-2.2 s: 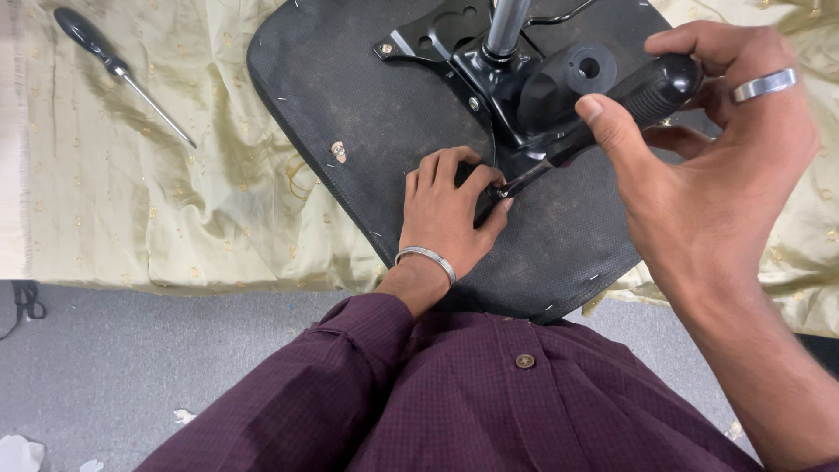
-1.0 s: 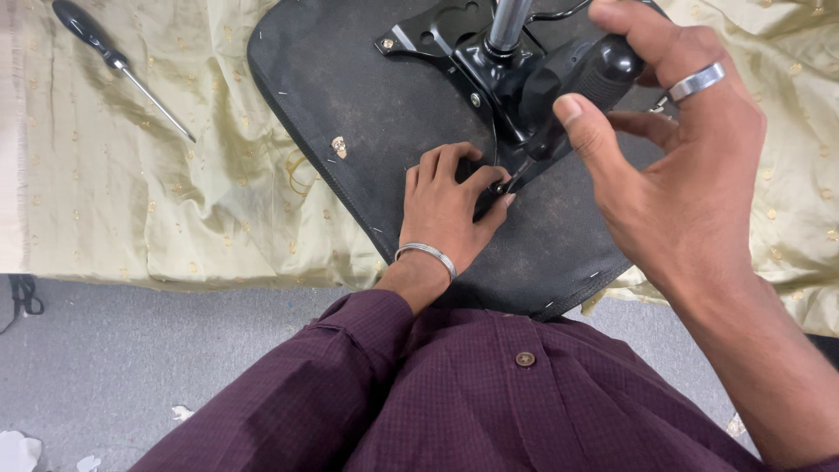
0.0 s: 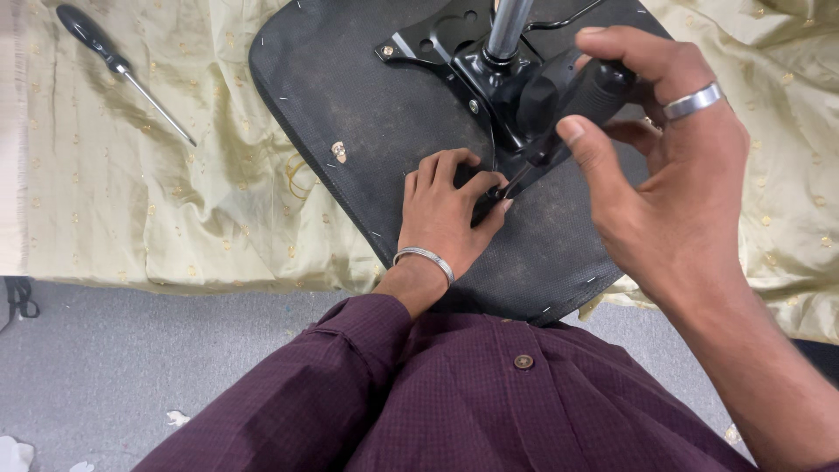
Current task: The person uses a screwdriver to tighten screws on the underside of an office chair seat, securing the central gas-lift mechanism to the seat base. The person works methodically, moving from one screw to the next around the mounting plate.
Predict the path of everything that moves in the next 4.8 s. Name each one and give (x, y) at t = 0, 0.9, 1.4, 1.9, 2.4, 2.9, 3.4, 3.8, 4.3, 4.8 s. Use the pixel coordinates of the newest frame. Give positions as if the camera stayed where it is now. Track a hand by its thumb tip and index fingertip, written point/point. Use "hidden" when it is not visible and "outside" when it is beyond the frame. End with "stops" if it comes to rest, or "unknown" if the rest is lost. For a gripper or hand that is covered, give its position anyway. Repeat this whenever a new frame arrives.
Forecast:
black ribbed-handle screwdriver: (574, 121) (627, 113) (627, 113) (628, 112) (633, 111) (639, 112) (639, 115) (630, 112) stops
left hand: (505, 207)/(498, 186) (516, 206)/(507, 190) (511, 207)/(508, 192) (512, 206)/(510, 195) (508, 207)/(507, 194) (510, 209)/(510, 194) (511, 206)/(510, 193) (521, 198)/(506, 186) (512, 201)/(492, 195) (511, 206)/(497, 192)
right hand: (572, 134)/(600, 58) (633, 116)/(673, 48) (630, 120)/(665, 41) (626, 124)/(657, 46) (632, 119)/(667, 40) (636, 120)/(668, 44) (636, 119)/(667, 42) (627, 119)/(656, 41) stops

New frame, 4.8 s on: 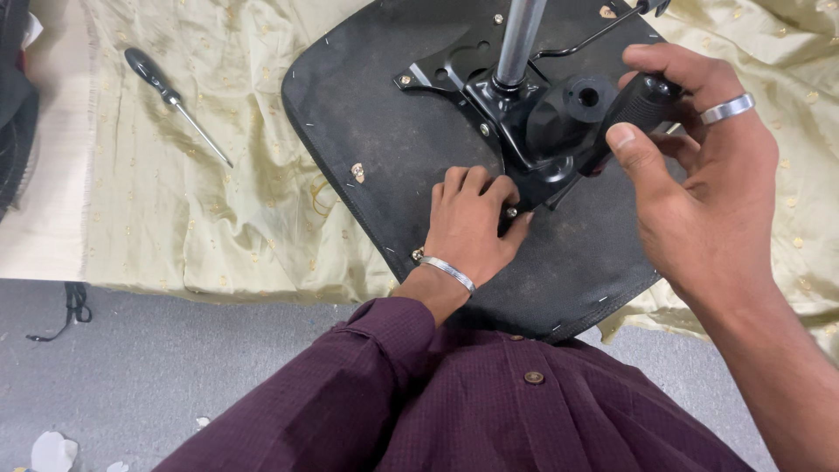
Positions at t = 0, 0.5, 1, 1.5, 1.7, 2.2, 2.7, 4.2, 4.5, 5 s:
black ribbed-handle screwdriver: (619, 126) (616, 126) (598, 136) (611, 133) (614, 133) (607, 138) (614, 134) (627, 119) (635, 119) (641, 116)
right hand: (617, 136)/(636, 63) (611, 136)/(628, 63) (578, 161)/(576, 82) (597, 151)/(607, 71) (600, 150)/(608, 72) (591, 160)/(595, 84) (603, 161)/(608, 88) (615, 134)/(637, 50) (619, 132)/(643, 49) (631, 126)/(656, 42)

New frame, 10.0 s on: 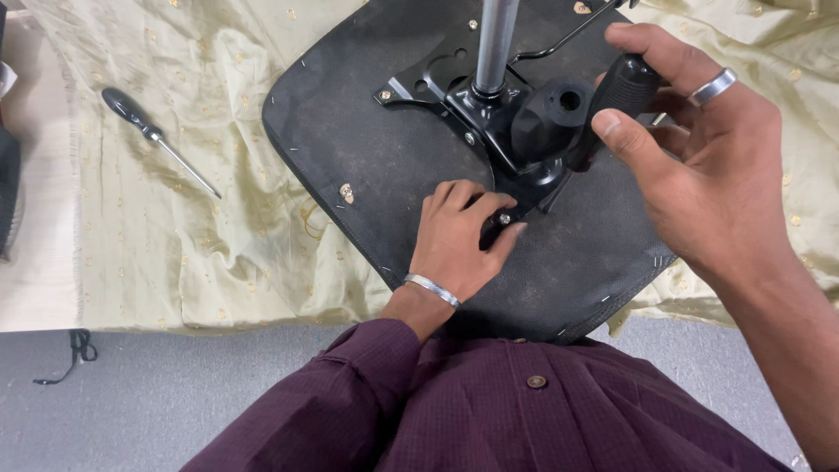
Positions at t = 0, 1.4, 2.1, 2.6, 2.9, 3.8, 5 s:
black ribbed-handle screwdriver: (607, 110) (607, 114) (607, 113) (603, 114) (602, 114) (612, 114) (622, 127)
right hand: (597, 125)/(612, 41) (596, 128)/(608, 45) (599, 127)/(611, 43) (594, 131)/(604, 44) (592, 131)/(605, 48) (606, 130)/(618, 46) (610, 133)/(647, 56)

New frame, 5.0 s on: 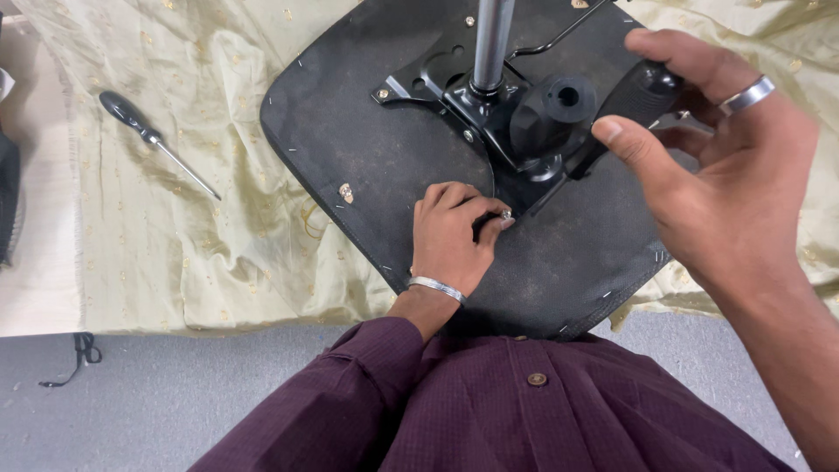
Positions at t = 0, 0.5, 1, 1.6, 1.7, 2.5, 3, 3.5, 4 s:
black ribbed-handle screwdriver: (616, 122) (607, 124) (606, 115) (613, 111) (613, 112) (610, 111) (591, 124) (599, 120) (603, 117)
left hand: (506, 220)/(503, 216) (513, 230)/(509, 208) (524, 232)/(506, 211) (519, 221)/(506, 213) (522, 221)/(500, 215) (525, 223)/(498, 218) (517, 219)/(497, 218) stops
right hand: (604, 129)/(639, 50) (590, 131)/(624, 72) (588, 127)/(606, 44) (595, 122)/(615, 42) (592, 124)/(617, 40) (591, 120)/(613, 43) (582, 139)/(604, 57) (592, 136)/(638, 67) (599, 142)/(642, 82)

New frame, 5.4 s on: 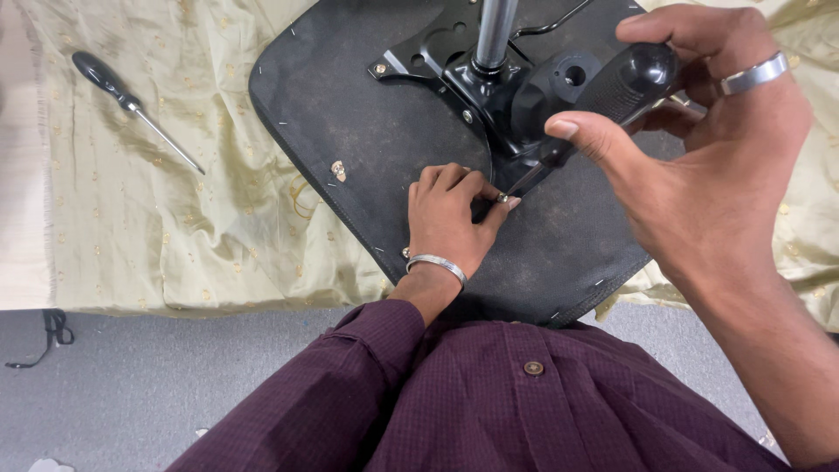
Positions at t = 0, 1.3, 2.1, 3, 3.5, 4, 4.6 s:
black ribbed-handle screwdriver: (594, 110) (590, 117) (550, 119) (536, 112) (546, 104) (585, 95) (678, 90)
left hand: (515, 203)/(489, 205) (512, 200)/(489, 199) (518, 207)/(497, 191) (520, 207)/(495, 194) (521, 207)/(496, 194) (509, 206)/(502, 192) (503, 199)/(500, 180)
right hand: (574, 135)/(642, 58) (571, 134)/(638, 58) (552, 129)/(577, 15) (538, 125)/(548, 41) (550, 116)/(569, 11) (578, 102)/outside (669, 93)/(735, 25)

